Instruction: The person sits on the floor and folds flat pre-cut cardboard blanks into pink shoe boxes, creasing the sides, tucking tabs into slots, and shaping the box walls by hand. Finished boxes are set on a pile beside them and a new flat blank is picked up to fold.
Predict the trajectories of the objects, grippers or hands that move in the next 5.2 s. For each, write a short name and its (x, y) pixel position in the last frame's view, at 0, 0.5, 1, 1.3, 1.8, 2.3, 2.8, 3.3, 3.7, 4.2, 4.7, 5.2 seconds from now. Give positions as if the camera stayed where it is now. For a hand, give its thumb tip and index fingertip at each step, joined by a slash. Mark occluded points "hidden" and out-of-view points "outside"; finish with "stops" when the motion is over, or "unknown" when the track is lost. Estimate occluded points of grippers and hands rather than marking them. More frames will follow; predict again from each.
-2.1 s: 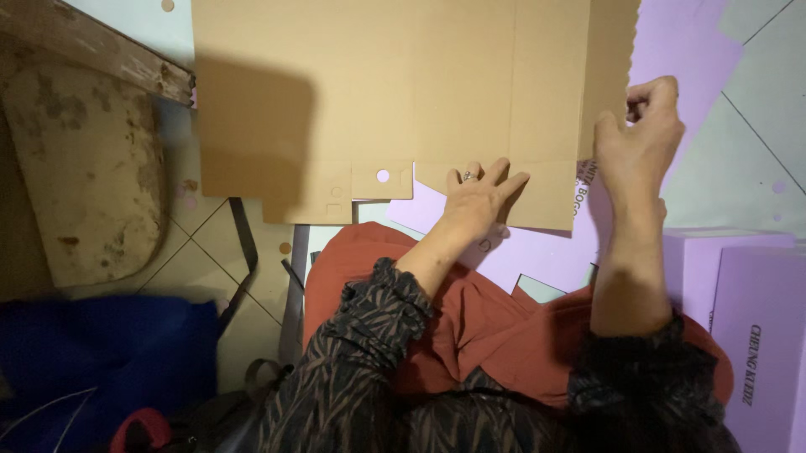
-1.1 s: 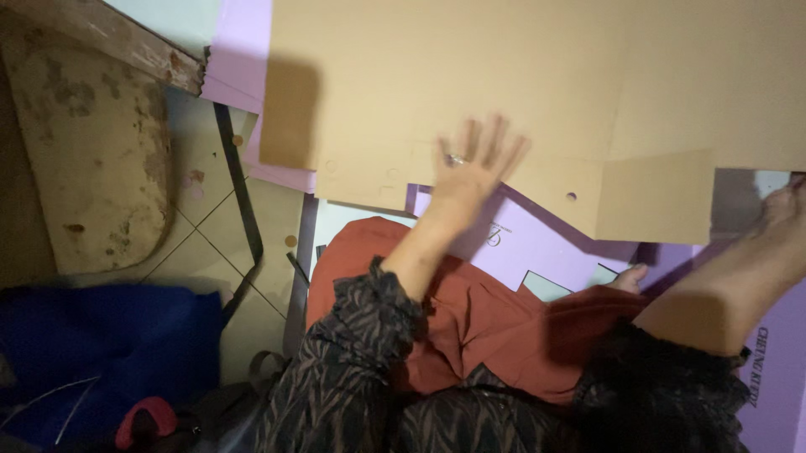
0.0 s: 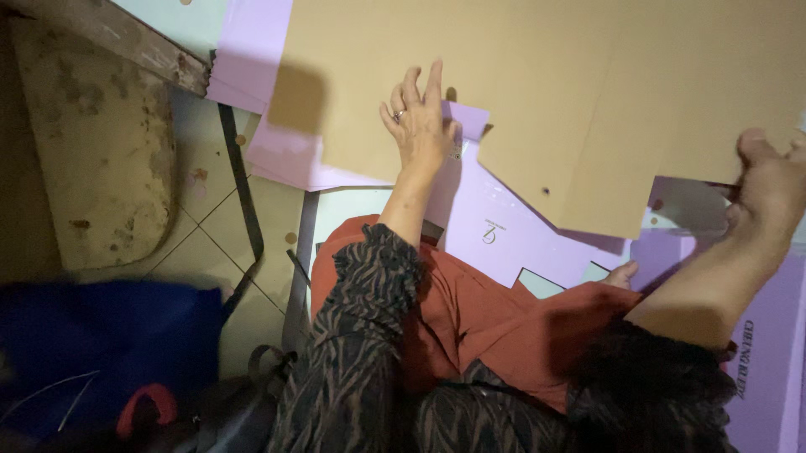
pink and brown cardboard shoe box blank: (535, 69) (605, 46) (506, 67) (501, 73) (498, 73) (494, 73) (520, 54) (511, 44) (566, 52) (502, 230) (493, 201) (578, 75)
left hand: (461, 131)/(436, 65) (463, 162)/(479, 137) (427, 176)/(416, 121) (419, 177)/(411, 123) (434, 178)/(426, 164) (435, 172)/(429, 167) (396, 152)/(394, 140) (434, 151)/(419, 107) (440, 172)/(413, 75) (362, 409)/(380, 351) (313, 162)/(314, 135) (190, 188)/(175, 163)
right hand: (744, 135)/(762, 114) (583, 206)/(599, 170) (632, 186)/(632, 166) (623, 186)/(629, 189) (557, 186)/(568, 162) (546, 189)/(557, 165) (727, 157)/(741, 127) (623, 155)/(640, 120) (784, 161)/outside (696, 404)/(682, 362) (596, 189)/(597, 203) (682, 139)/(671, 133)

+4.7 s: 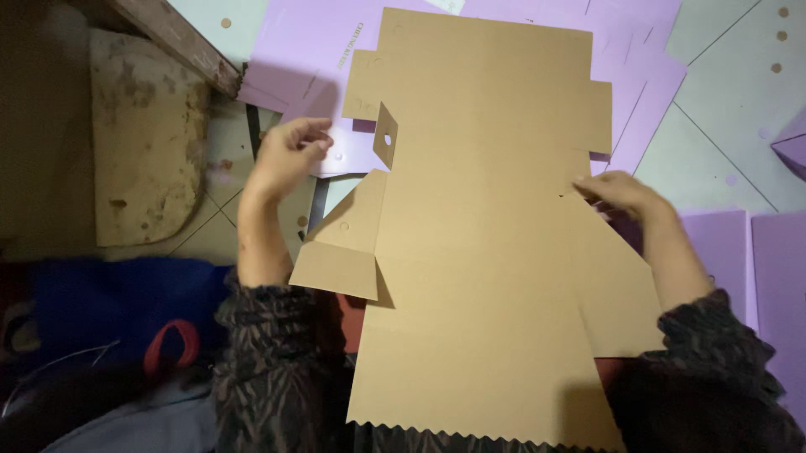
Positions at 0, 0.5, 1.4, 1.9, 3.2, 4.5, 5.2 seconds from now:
pink and brown cardboard shoe box blank: (485, 195) (555, 83) (441, 90) (445, 95) (447, 108) stops
left hand: (328, 143)/(329, 122) (231, 144)/(222, 121) (455, 195)/(472, 160) (458, 191)/(470, 163) (469, 179)/(473, 174) (486, 164)/(477, 167) (457, 168)/(457, 145)
right hand: (575, 181)/(578, 196) (645, 134)/(635, 129) (486, 215)/(489, 165) (486, 191)/(486, 157) (495, 192)/(498, 187) (501, 168)/(506, 165) (496, 165)/(516, 146)

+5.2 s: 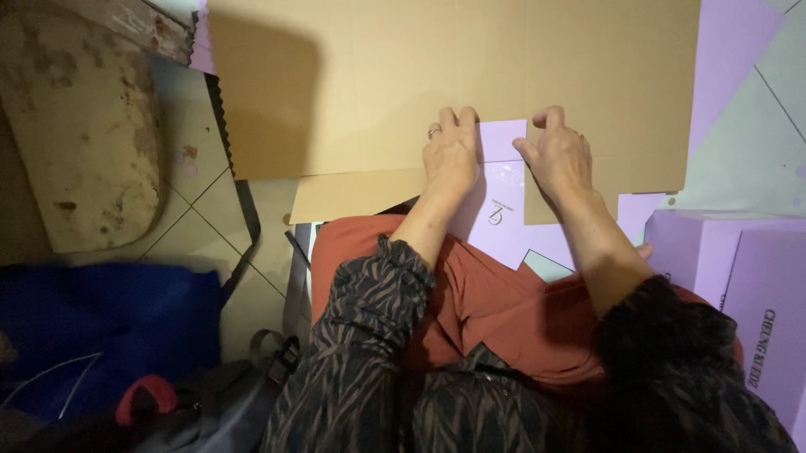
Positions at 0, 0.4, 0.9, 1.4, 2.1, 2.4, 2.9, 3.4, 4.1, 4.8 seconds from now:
pink and brown cardboard shoe box blank: (460, 76) (457, 72) (457, 73) (456, 70) (471, 47) (510, 1) (575, 62) (557, 56) (537, 50) (552, 51)
left hand: (469, 151)/(469, 123) (472, 152)/(469, 119) (468, 145)/(480, 122) (466, 149)/(478, 123) (482, 134)/(490, 116) (488, 108)/(484, 74) (480, 95)/(480, 73) (478, 110)/(473, 79) (477, 111)/(459, 98) (518, 221)/(541, 177)
right hand: (516, 146)/(542, 121) (575, 226)/(542, 148) (610, 221)/(582, 166) (582, 110)/(603, 79) (587, 117)/(617, 99) (626, 59)/(648, 62) (544, 117)/(524, 112) (713, 121)/(720, 113) (557, 141)/(571, 140) (594, 214)/(592, 142)

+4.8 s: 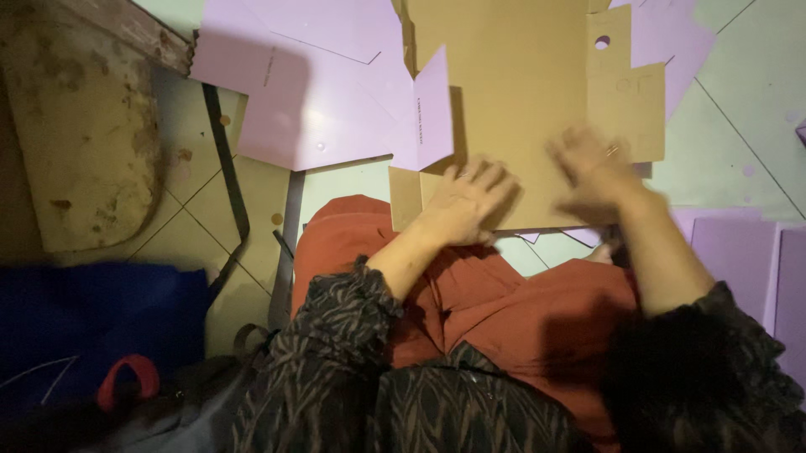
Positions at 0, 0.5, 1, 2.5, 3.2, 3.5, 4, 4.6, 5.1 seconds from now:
pink and brown cardboard shoe box blank: (516, 63) (510, 53) (493, 52) (486, 20) (450, 23) (430, 33) (429, 36) (429, 42) (417, 46)
left hand: (493, 216)/(512, 174) (459, 193)/(463, 170) (433, 157)/(434, 156) (384, 132)/(350, 92) (518, 181)/(506, 133) (487, 184)/(466, 167) (483, 187)/(470, 188) (500, 195)/(495, 206) (476, 160)/(463, 173)
right hand: (564, 212)/(559, 145) (551, 202)/(544, 156) (529, 166)/(542, 169) (558, 144)/(606, 114) (540, 171)/(538, 156) (543, 156)/(564, 123) (546, 140)/(542, 139) (559, 124)/(556, 121) (526, 146)/(529, 146)

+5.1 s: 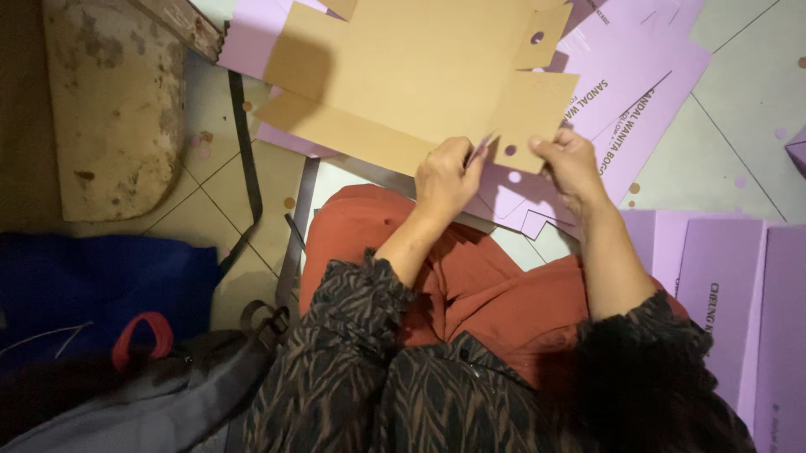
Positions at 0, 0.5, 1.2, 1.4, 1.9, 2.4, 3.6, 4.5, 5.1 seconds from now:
pink and brown cardboard shoe box blank: (435, 44) (424, 54) (413, 62) (412, 63) (412, 66) (411, 67) (415, 67) stops
left hand: (485, 152)/(471, 164) (484, 174)/(472, 174) (481, 142)/(468, 161) (481, 144)/(468, 161) (476, 149)/(466, 161) (479, 150)/(467, 159) (477, 166)/(477, 163) (471, 158)/(469, 158) (484, 183)/(476, 171)
right hand: (531, 144)/(534, 144) (493, 170)/(496, 177) (488, 165)/(488, 173) (488, 165)/(489, 172) (484, 168)/(479, 174) (481, 168)/(483, 176) (494, 162)/(493, 176) (484, 173)/(487, 179) (484, 167)/(489, 176)

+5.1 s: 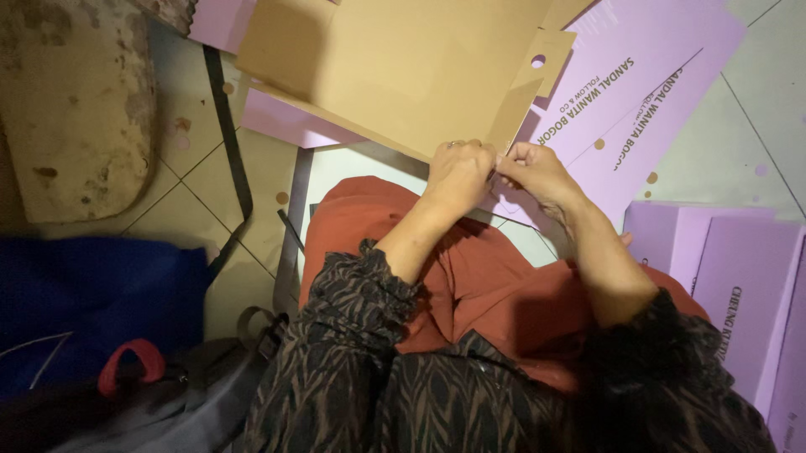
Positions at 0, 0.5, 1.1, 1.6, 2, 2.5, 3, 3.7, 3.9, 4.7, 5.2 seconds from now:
pink and brown cardboard shoe box blank: (422, 38) (471, 46) (486, 40) (489, 35) (490, 27) (502, 35) (499, 38) (492, 60) (470, 58) stops
left hand: (497, 179)/(488, 165) (482, 209)/(484, 191) (491, 194)/(521, 152) (488, 179)/(511, 127) (489, 197)/(523, 156) (493, 202)/(535, 174) (498, 180)/(492, 154) (496, 156)/(492, 149) (500, 150)/(492, 153) stops
right hand: (496, 159)/(500, 167) (581, 97)/(561, 102) (553, 122)/(576, 92) (533, 145)/(545, 116) (548, 116)/(558, 100) (544, 108)/(537, 118) (530, 124)/(522, 119) (506, 149)/(497, 144) (502, 162)/(501, 160) (510, 165)/(511, 170) (507, 166)/(507, 172)

